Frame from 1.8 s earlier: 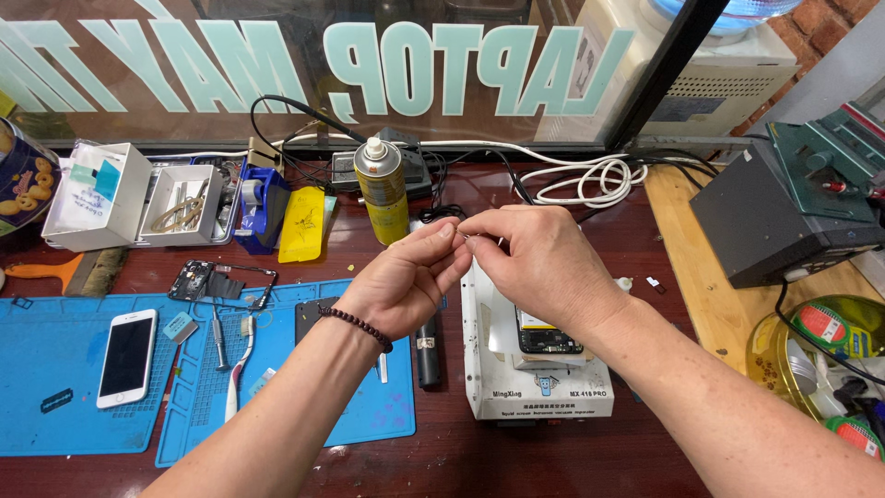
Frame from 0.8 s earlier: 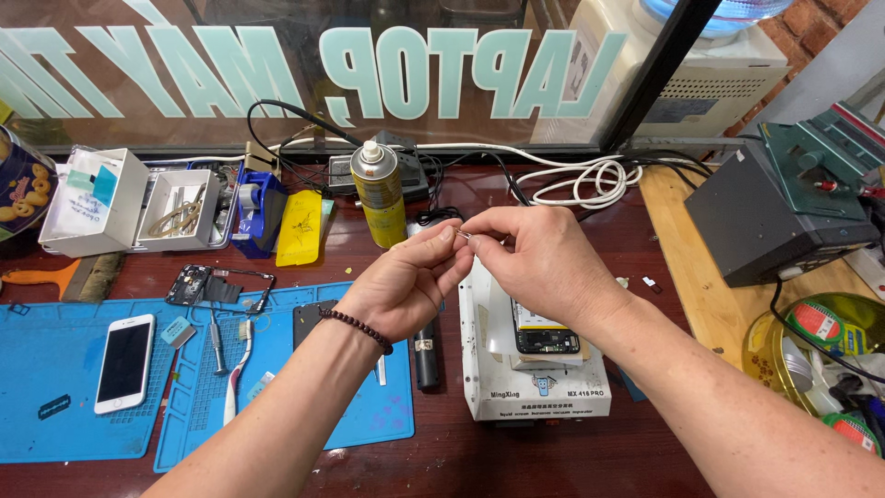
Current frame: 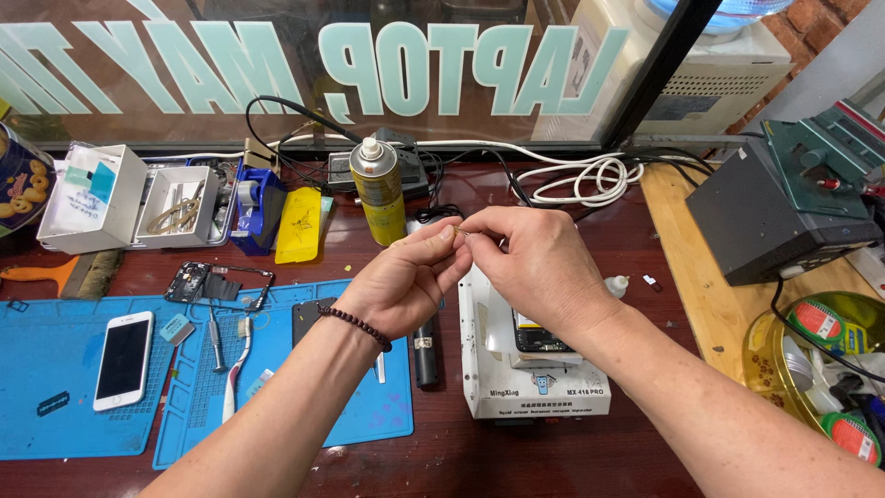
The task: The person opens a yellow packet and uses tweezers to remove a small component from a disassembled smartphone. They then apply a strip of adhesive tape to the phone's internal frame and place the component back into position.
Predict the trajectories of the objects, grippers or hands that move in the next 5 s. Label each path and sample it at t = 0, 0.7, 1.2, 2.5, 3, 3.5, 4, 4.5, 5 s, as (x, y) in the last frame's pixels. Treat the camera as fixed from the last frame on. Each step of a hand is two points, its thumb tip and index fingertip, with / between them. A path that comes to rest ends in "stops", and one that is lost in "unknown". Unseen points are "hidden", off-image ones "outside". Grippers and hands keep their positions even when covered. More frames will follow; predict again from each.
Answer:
metal tweezers: (492, 241) (490, 239) (489, 244) (487, 210) (482, 218) (508, 218) (521, 216) (516, 219) (543, 216)
small yellow adhesive tape strip: hidden hidden hidden (431, 238) (443, 249) (468, 232) (479, 229) (475, 233) (503, 239)
left hand: (445, 229)/(460, 221) (440, 227)/(453, 220) (445, 230)/(457, 224) (417, 238)/(441, 217) (431, 248)/(465, 218) (444, 244)/(459, 222) (475, 240)/(475, 238) (471, 239)/(473, 242) (486, 250)/(489, 240)
right hand: (469, 238)/(462, 233) (471, 236)/(461, 225) (468, 239)/(465, 235) (454, 231)/(445, 232) (453, 241)/(455, 245) (480, 226)/(480, 230) (492, 223)/(490, 232) (488, 228)/(481, 236) (523, 233)/(513, 229)

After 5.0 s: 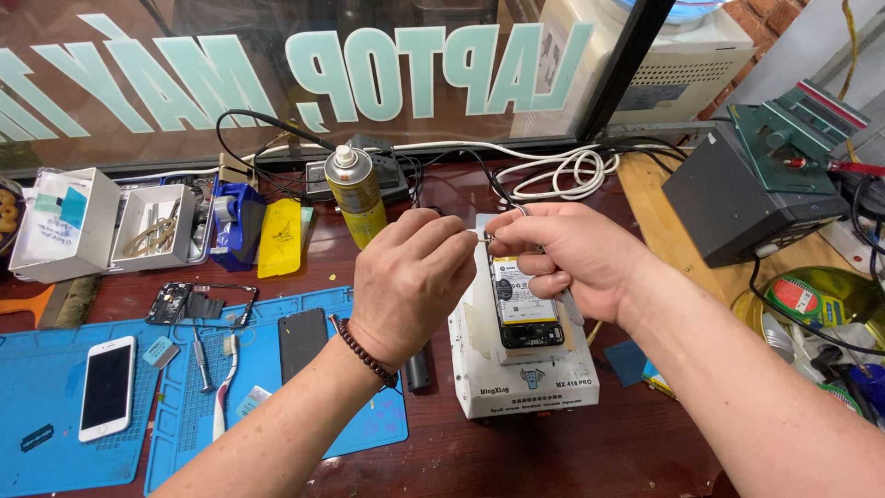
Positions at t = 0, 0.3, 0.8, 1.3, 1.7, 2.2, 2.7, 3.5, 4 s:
metal tweezers: (523, 212) (523, 213) (540, 217) (578, 236) (544, 234) (574, 224) (612, 266) (618, 279) (624, 285)
small yellow adhesive tape strip: (484, 238) (485, 239) (493, 246) (498, 255) (501, 260) (525, 242) (566, 239) (575, 247) (579, 253)
left hand: (468, 250)/(469, 240) (471, 254)/(475, 245) (476, 266)/(482, 244) (488, 247)/(458, 212) (488, 255)/(463, 224) (488, 256)/(469, 227) (473, 250)/(464, 237) (540, 275)/(547, 265) (513, 285)/(520, 281)
right hand: (503, 230)/(494, 227) (504, 235)/(491, 227) (513, 244)/(510, 227) (542, 250)/(552, 229) (509, 252)/(521, 231) (536, 240)/(546, 218) (579, 240)/(588, 222) (588, 251)/(598, 233) (590, 256)/(599, 238)

